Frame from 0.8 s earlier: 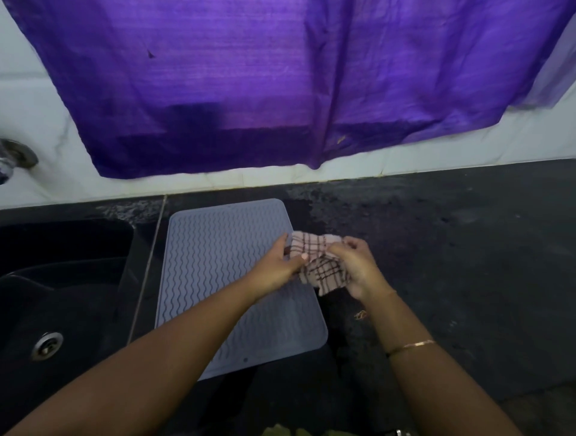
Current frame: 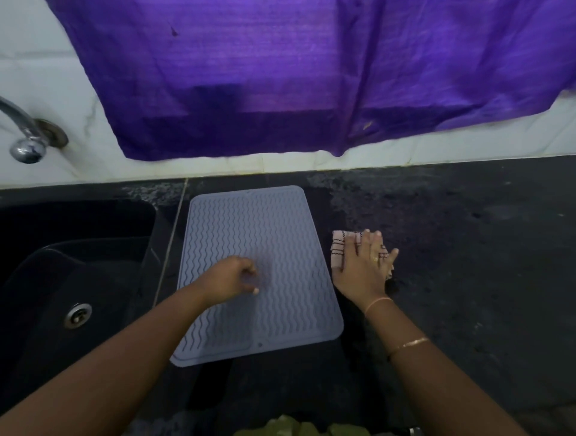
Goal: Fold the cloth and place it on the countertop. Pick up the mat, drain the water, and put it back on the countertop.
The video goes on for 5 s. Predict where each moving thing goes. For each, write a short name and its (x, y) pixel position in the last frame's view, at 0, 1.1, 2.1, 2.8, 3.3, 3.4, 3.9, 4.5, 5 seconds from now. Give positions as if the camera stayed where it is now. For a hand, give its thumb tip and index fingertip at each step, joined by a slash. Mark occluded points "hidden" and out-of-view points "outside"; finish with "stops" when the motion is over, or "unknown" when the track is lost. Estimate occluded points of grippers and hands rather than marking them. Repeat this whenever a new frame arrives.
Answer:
gray silicone drying mat: (254, 266) (245, 249) (214, 113) (226, 129) (219, 121) (223, 161) (239, 125) (233, 174) (222, 118)
left hand: (259, 291)/(258, 279) (235, 284)/(232, 280) outside (133, 45)/(137, 34) outside (137, 37)/(146, 32) outside (136, 26)/(144, 26) (128, 17)/outside
right hand: (339, 263)/(352, 232) (254, 319)/(262, 289) outside (288, 32)/(272, 29) outside (293, 49)/(271, 47) (293, 19)/(273, 13) (295, 31)/(276, 39) (298, 25)/(273, 17)

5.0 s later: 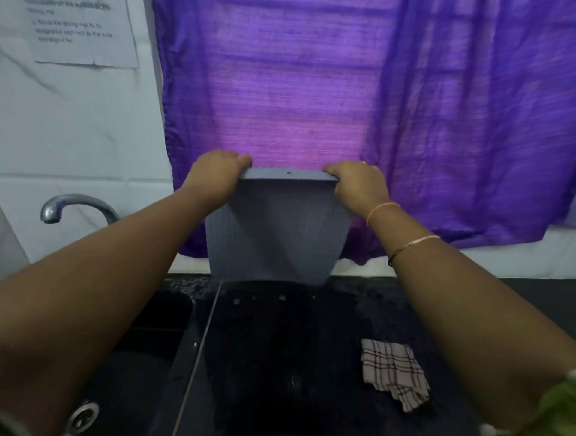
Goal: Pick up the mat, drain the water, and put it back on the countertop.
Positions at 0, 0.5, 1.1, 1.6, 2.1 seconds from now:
gray silicone drying mat: (277, 234) (272, 323) (271, 364) (272, 384) (271, 390)
left hand: (234, 173)/(242, 164) (232, 364)/(248, 347) outside/(228, 396) outside/(226, 421) outside/(224, 428)
right hand: (344, 184)/(326, 177) (323, 366)/(305, 347) outside/(308, 414) outside outside

